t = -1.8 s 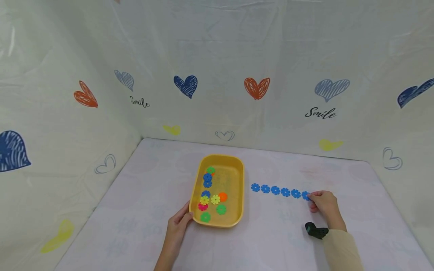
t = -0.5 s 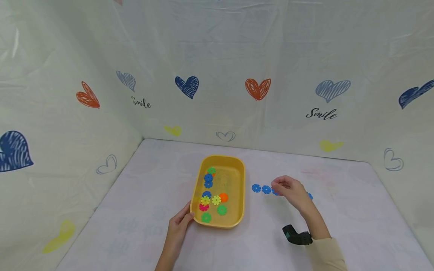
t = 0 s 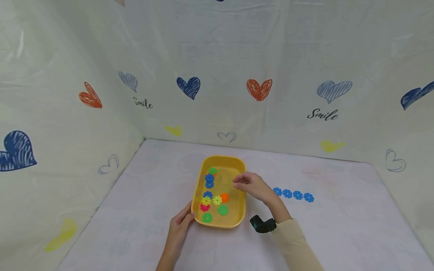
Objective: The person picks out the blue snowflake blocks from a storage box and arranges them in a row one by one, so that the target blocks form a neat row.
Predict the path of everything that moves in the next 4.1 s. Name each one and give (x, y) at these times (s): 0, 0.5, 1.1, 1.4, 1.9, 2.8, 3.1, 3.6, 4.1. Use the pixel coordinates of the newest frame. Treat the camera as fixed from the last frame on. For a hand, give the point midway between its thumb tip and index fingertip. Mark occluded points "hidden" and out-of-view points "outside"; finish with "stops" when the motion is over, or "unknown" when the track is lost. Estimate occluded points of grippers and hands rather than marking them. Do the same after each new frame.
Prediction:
right hand: (232, 185) (213, 190) (203, 196) (203, 197) (203, 200) (205, 201) (206, 200) (206, 197) (209, 197)

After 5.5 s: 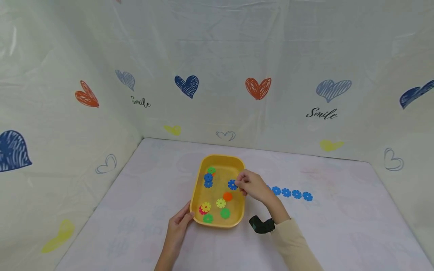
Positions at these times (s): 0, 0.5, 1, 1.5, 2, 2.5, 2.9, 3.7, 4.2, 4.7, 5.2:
blue snowflake block: (233, 184) (254, 184) (281, 188) (306, 196) (320, 200) stops
right hand: (235, 184) (258, 184) (284, 189) (311, 197) (326, 203) (327, 201) (326, 203) (325, 206) (325, 205) (326, 200) (300, 185)

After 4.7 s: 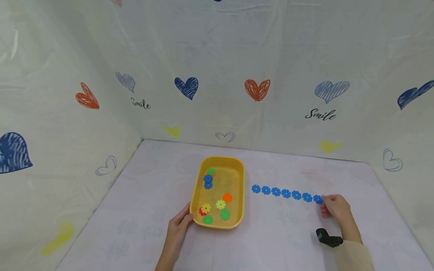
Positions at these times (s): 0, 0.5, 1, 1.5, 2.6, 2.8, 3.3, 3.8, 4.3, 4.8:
right hand: (325, 201) (300, 186) (257, 177) (233, 176) (210, 179) (209, 179) stops

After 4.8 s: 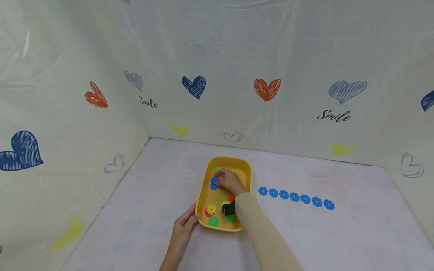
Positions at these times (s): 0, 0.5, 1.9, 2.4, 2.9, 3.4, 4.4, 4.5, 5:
blue snowflake block: (215, 181) (216, 181) (217, 182) (224, 179) (246, 181) (269, 186) (318, 202) (324, 203) (337, 208)
right hand: (213, 182) (214, 182) (218, 186) (225, 178) (248, 180) (272, 184) (323, 200) (328, 203) (344, 210)

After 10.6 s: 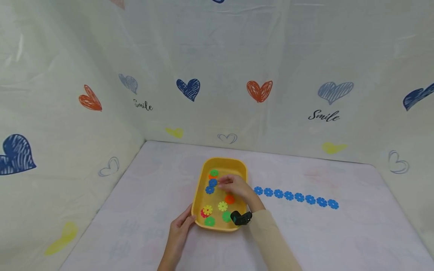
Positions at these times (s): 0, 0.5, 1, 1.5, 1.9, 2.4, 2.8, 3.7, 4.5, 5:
blue snowflake block: (213, 183) (213, 183) (213, 183) (213, 183) (213, 184) (213, 184) (214, 183) (215, 187) (239, 186) (268, 189)
right hand: (216, 185) (214, 185) (212, 184) (211, 184) (210, 184) (211, 184) (211, 185) (216, 186) (241, 187) (271, 189)

